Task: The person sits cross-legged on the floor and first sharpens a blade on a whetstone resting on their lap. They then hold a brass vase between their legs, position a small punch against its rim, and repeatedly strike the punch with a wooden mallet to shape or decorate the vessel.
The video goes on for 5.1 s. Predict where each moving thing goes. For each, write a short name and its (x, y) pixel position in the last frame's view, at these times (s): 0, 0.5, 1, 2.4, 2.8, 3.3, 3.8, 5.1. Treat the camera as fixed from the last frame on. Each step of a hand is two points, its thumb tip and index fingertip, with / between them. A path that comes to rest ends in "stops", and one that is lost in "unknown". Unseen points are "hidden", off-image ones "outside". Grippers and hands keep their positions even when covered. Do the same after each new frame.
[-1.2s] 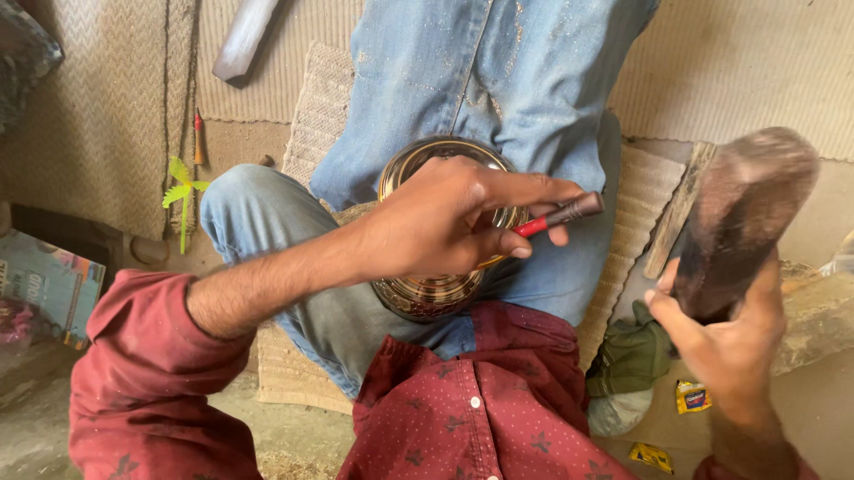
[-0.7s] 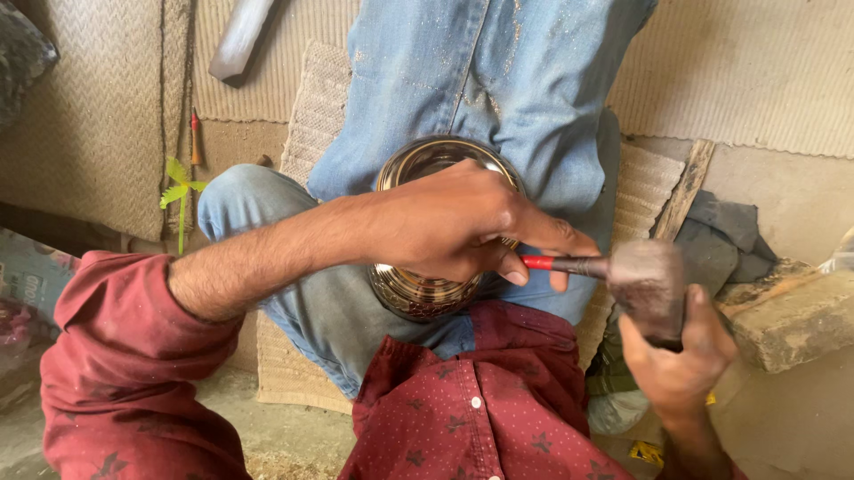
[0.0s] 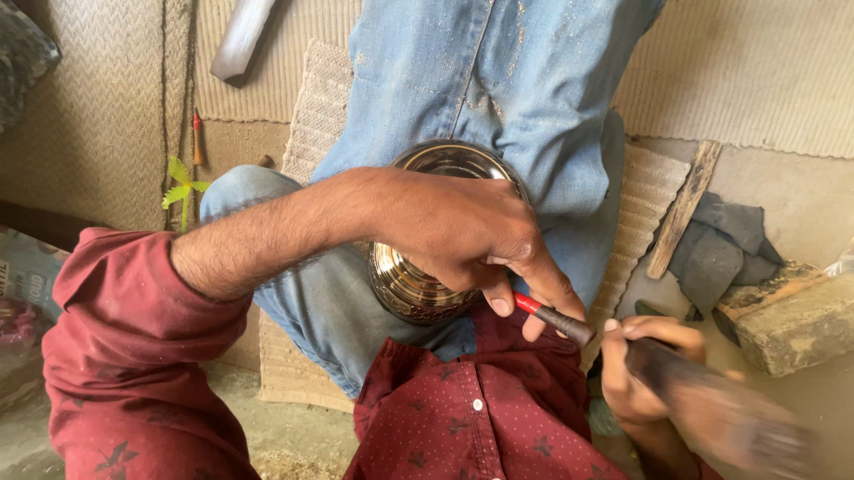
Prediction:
red-handled metal punch: (536, 308) (547, 230) (540, 231) (507, 196) (501, 192) (522, 239) (532, 286) (530, 243)
dark wooden mallet: (714, 407) (678, 308) (741, 276) (629, 185) (648, 146) (746, 233) (655, 320) (688, 281)
engraved brass vase: (443, 232) (444, 228) (448, 224) (441, 221) (439, 223) (426, 232) (426, 234) (432, 228)
left hand: (506, 319)/(596, 331) (530, 265)/(607, 218) (519, 266)/(597, 209) (501, 230)/(536, 147) (501, 228)/(529, 144) (514, 271)/(572, 213) (501, 304)/(593, 285) (497, 272)/(579, 227)
right hand: (608, 322)/(651, 326) (610, 301)/(665, 293) (638, 285)/(745, 255) (643, 244)/(680, 155) (655, 228)/(662, 130) (658, 288)/(717, 252) (627, 315)/(676, 319) (625, 295)/(700, 273)

